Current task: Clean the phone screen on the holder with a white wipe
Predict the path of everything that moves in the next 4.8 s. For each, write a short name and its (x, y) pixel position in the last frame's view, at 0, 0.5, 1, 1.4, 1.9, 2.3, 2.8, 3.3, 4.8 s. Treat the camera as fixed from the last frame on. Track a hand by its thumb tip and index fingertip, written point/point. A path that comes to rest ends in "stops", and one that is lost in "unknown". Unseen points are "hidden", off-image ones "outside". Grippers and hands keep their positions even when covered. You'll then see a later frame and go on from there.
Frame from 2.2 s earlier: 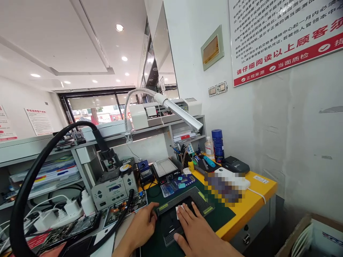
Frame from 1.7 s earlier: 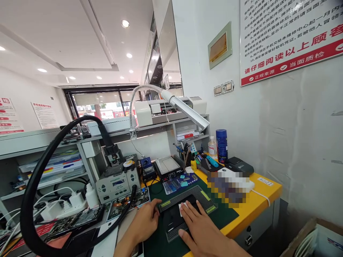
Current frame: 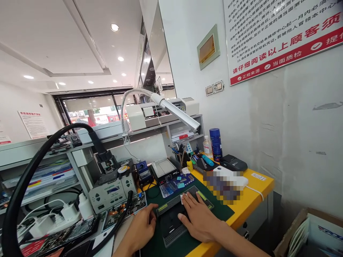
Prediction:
small white wipe: (184, 198) (194, 207) (185, 196) (186, 198) (190, 206) (186, 199) (189, 203) (190, 207) (182, 206)
right hand: (178, 218)/(180, 197) (191, 235)/(190, 208) (178, 216)/(181, 196) (181, 220)/(182, 197) (186, 232)/(185, 206) (181, 220)/(182, 198) (186, 237)/(185, 203) (189, 240)/(186, 207) (178, 236)/(178, 207)

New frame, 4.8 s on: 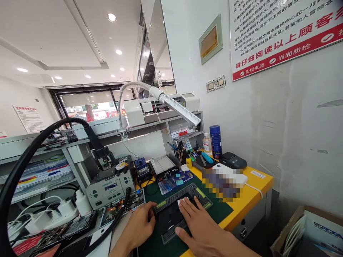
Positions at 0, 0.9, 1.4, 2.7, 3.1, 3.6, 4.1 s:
small white wipe: (181, 204) (183, 213) (173, 203) (178, 215) (171, 204) (176, 215) (172, 214)
right hand: (176, 234)/(176, 204) (178, 249)/(175, 214) (166, 229)/(167, 204) (172, 246)/(169, 217) (164, 232)/(164, 206) (170, 247)/(168, 218) (168, 244)/(165, 217)

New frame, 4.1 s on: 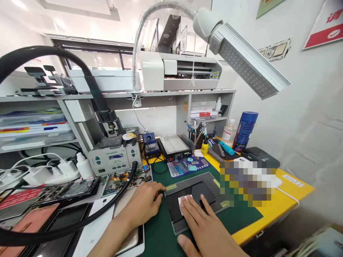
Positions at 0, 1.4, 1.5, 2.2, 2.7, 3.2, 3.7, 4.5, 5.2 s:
small white wipe: (185, 203) (171, 202) (169, 198) (175, 215) (188, 209) (209, 199) (201, 186) (194, 186) (169, 197)
right hand: (180, 238)/(176, 204) (158, 236)/(163, 202) (158, 227)/(162, 198) (164, 256)/(165, 215) (180, 246)/(177, 207) (204, 227)/(200, 197) (194, 207)/(194, 183) (183, 212)/(187, 184) (155, 230)/(160, 197)

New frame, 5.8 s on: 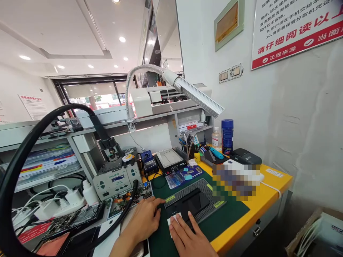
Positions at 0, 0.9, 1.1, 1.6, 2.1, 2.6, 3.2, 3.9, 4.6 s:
small white wipe: (174, 223) (203, 203) (201, 200) (193, 190) (190, 192) (170, 205) (169, 215) (190, 212) (198, 195)
right hand: outside/(163, 225) (203, 228)/(198, 202) (201, 225)/(195, 200) (186, 212)/(188, 189) (180, 217)/(184, 191) (159, 235)/(163, 206) (162, 243)/(160, 218) (189, 244)/(181, 213) (197, 219)/(192, 195)

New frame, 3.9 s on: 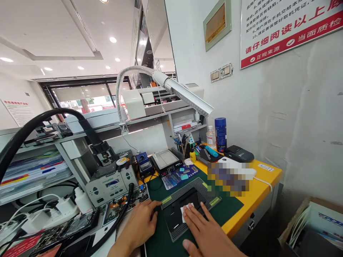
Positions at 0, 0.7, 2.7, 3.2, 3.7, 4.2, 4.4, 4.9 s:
small white wipe: (186, 212) (194, 194) hidden hidden hidden (203, 200) (197, 200) (189, 191)
right hand: (186, 244)/(178, 214) (193, 219)/(188, 195) unknown

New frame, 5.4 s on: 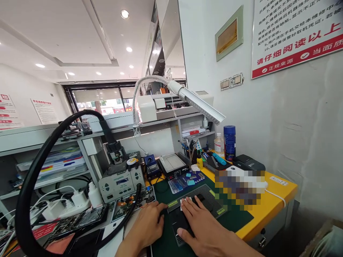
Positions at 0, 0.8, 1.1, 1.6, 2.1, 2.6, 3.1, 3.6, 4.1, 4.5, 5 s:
small white wipe: (184, 203) (175, 220) (178, 228) (193, 219) (207, 209) (200, 199) (191, 199) (172, 211) (174, 225) (183, 224) (207, 203)
right hand: (180, 234)/(178, 204) outside/(165, 223) outside/(168, 231) (195, 256)/(185, 220) (209, 237)/(201, 209) (198, 224)/(195, 198) (185, 228)/(185, 200) (164, 248)/(164, 213) outside/(165, 230) outside/(174, 228) (208, 229)/(201, 204)

